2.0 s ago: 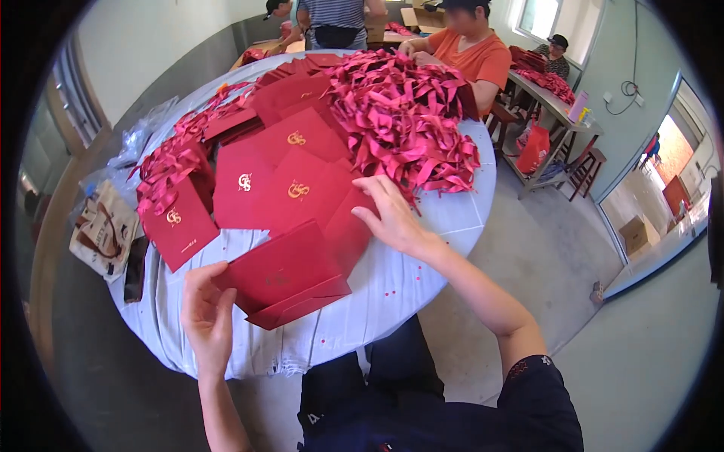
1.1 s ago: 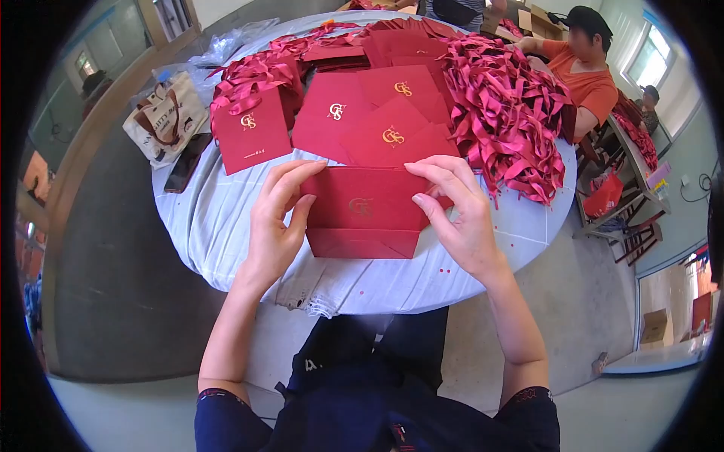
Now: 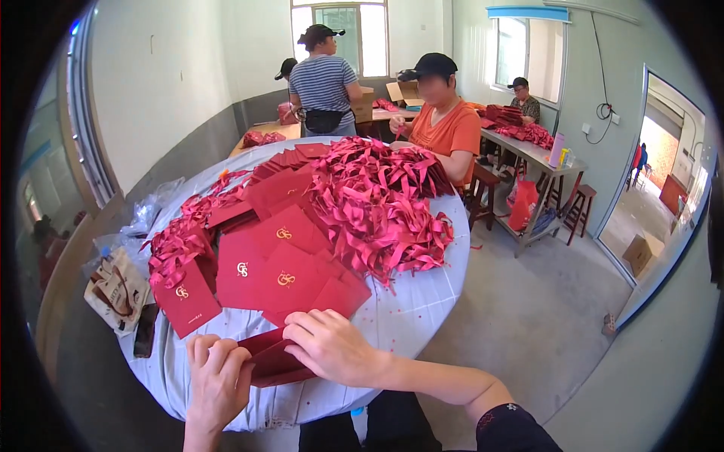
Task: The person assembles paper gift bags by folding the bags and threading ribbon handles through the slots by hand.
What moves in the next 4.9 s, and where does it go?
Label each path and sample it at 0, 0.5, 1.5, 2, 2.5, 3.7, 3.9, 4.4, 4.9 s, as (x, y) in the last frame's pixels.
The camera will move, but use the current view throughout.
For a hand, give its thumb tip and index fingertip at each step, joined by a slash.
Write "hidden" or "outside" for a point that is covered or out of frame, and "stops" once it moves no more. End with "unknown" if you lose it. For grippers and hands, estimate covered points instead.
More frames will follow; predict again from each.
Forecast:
red paper gift bag: (275, 359) (269, 359) (287, 344) (283, 342) (277, 341) stops
pink satin ribbon: hidden hidden hidden (355, 274) (326, 338) (301, 351) (305, 357) (305, 355) (281, 331)
left hand: (245, 368)/(244, 359) (242, 367)/(241, 361) (244, 356)/(247, 349) (246, 353)/(246, 346) (235, 347)/(236, 340) (236, 326)/(241, 316) (234, 320)/(240, 312) (238, 318)/(245, 312) (246, 324)/(248, 312)
right hand: (291, 349)/(291, 335) (291, 349)/(293, 339) (383, 272)/(385, 265) (358, 287)/(360, 282) (318, 321)/(313, 304) (287, 334)/(283, 327) (274, 331)/(275, 326) (270, 329)/(272, 325) (266, 327)/(269, 328)

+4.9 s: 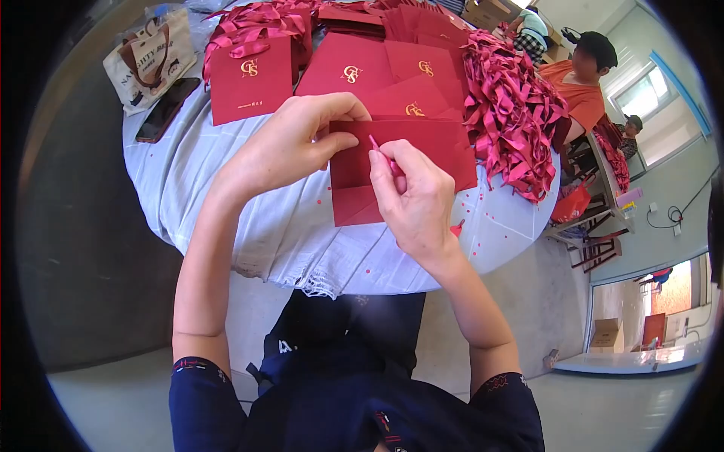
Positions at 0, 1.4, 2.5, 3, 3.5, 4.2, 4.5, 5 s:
red paper gift bag: (379, 172) (395, 201) (430, 194) (437, 199) (432, 196) (438, 193) (443, 191) (451, 187)
pink satin ribbon: (396, 169) (417, 232) (421, 224) (398, 191) (411, 212) (438, 228) (435, 233) (481, 228)
left hand: (349, 138)/(360, 124) (384, 177)/(392, 153) (399, 200)/(412, 180) (396, 199)/(409, 182) (396, 183)/(409, 171) (408, 168)/(406, 158) (428, 169)/(433, 155) (433, 167)/(447, 157)
right hand: (377, 154)/(380, 158) (415, 150)/(431, 136) (401, 102)/(393, 118) (406, 48)/(403, 56) (414, 241)/(422, 233) (473, 277)/(472, 271) (488, 281)/(490, 276) (570, 270)/(550, 264)

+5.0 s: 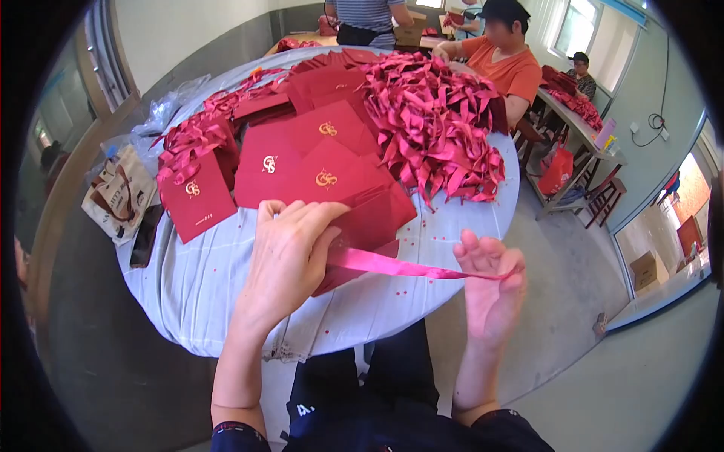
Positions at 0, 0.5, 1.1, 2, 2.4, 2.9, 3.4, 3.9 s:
red paper gift bag: (358, 241) (339, 249) (341, 248) (344, 259) (347, 250) stops
pink satin ribbon: (396, 267) (356, 313) (355, 313) (372, 304) stops
left hand: (334, 230)/(343, 216) (333, 223)/(337, 209) (329, 221)/(339, 208) (334, 241)/(350, 221) (335, 230)/(342, 218) (343, 223)/(351, 217) (342, 224)/(351, 216) (340, 226)/(356, 210)
right hand: (512, 270)/(493, 270) (363, 242)/(356, 247) (350, 235)/(353, 249) (358, 239)/(370, 254) (359, 241)/(376, 254) (358, 242)/(373, 260) (359, 239)/(371, 256) (361, 235)/(374, 252)

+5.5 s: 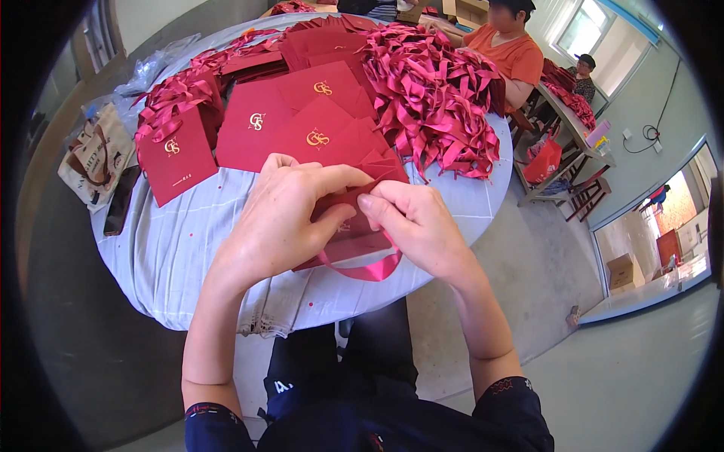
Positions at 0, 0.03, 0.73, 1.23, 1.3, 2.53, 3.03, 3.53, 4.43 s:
red paper gift bag: (348, 226) (349, 227) (357, 222) (364, 226) (362, 227) (378, 225) (349, 223) (339, 224) (326, 274)
pink satin ribbon: (369, 272) (369, 271) (373, 255) (385, 260) (383, 261) (387, 160) (342, 223) (339, 218) (323, 227)
left hand: (338, 212)/(359, 182) (340, 211)/(359, 181) (344, 210)/(352, 192) (355, 213)/(354, 199) (354, 215)/(354, 203) (356, 222)/(357, 218) (319, 184)/(328, 174) (301, 178)/(310, 188) (295, 198)/(292, 205)
right hand: (363, 193)/(371, 210) (362, 195)/(371, 214) (377, 198)/(389, 186) (383, 202)/(386, 186) (381, 204)/(382, 192) (416, 78)/(394, 87) (372, 178)/(355, 175) (370, 158)/(358, 160) (347, 199)/(346, 203)

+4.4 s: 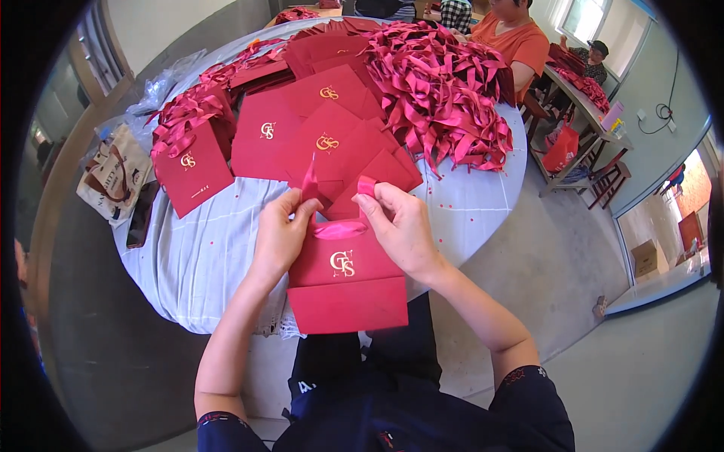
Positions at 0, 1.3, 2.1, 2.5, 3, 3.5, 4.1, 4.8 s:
red paper gift bag: (345, 275) (357, 311) (356, 309) (356, 309) (356, 302) (317, 257) (357, 204) (333, 236)
pink satin ribbon: (340, 229) (311, 244) (325, 272) (344, 273) (341, 267) (348, 222) (360, 148) (314, 195)
left hand: (312, 202)/(310, 209) (351, 350)/(383, 298) (347, 351)/(383, 298) (343, 354)/(384, 299) (342, 350)/(381, 295) (303, 315)/(302, 260) (264, 246)/(216, 203) (275, 219)/(295, 205)
right hand: (362, 200)/(361, 204) (314, 256)/(325, 248) (313, 235)/(320, 229) (374, 237)/(389, 239) (346, 231)/(355, 222) (399, 207)/(393, 209) (389, 222)/(396, 167) (360, 239)/(335, 225)

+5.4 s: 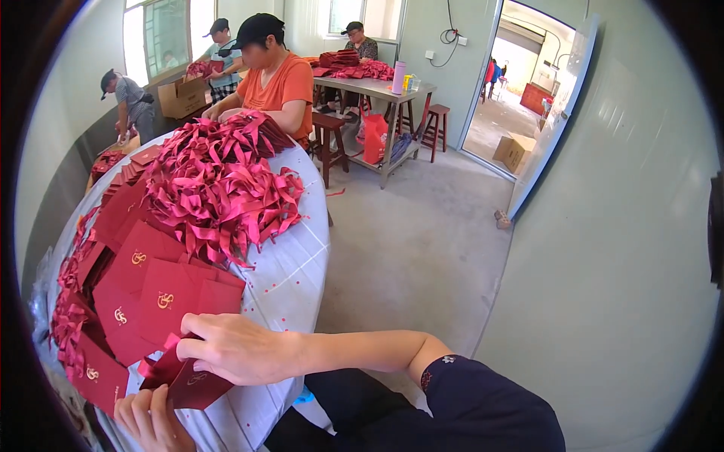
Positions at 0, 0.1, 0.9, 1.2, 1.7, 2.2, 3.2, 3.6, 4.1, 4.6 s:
red paper gift bag: (190, 381) (188, 384) (191, 374) (188, 373) (190, 371) (183, 376) (200, 365) (203, 368) (206, 369) (211, 372)
pink satin ribbon: (158, 356) (156, 359) (157, 353) (161, 344) (164, 341) (153, 343) (161, 325) (165, 326) (169, 325) (175, 327)
pink satin ribbon: hidden hidden hidden (249, 234) (228, 275) (209, 324) (208, 367) (212, 365) (214, 369) (216, 371)
left hand: (163, 401)/(162, 390) (161, 401)/(157, 389) (158, 411)/(155, 406) (160, 407)/(156, 398) (158, 402)/(153, 393) (153, 407)/(148, 398) (161, 380)/(166, 365) (164, 379)/(169, 366) (168, 380)/(172, 367) (178, 384)/(177, 368)
right hand: (201, 370)/(190, 357) (199, 371)/(188, 359) (278, 229)/(269, 219) (263, 236)/(251, 230) (209, 284)/(204, 279) (186, 350)/(175, 345) (187, 368)/(197, 373) (193, 367)/(202, 371) (194, 370)/(204, 374) (196, 370)/(209, 374)

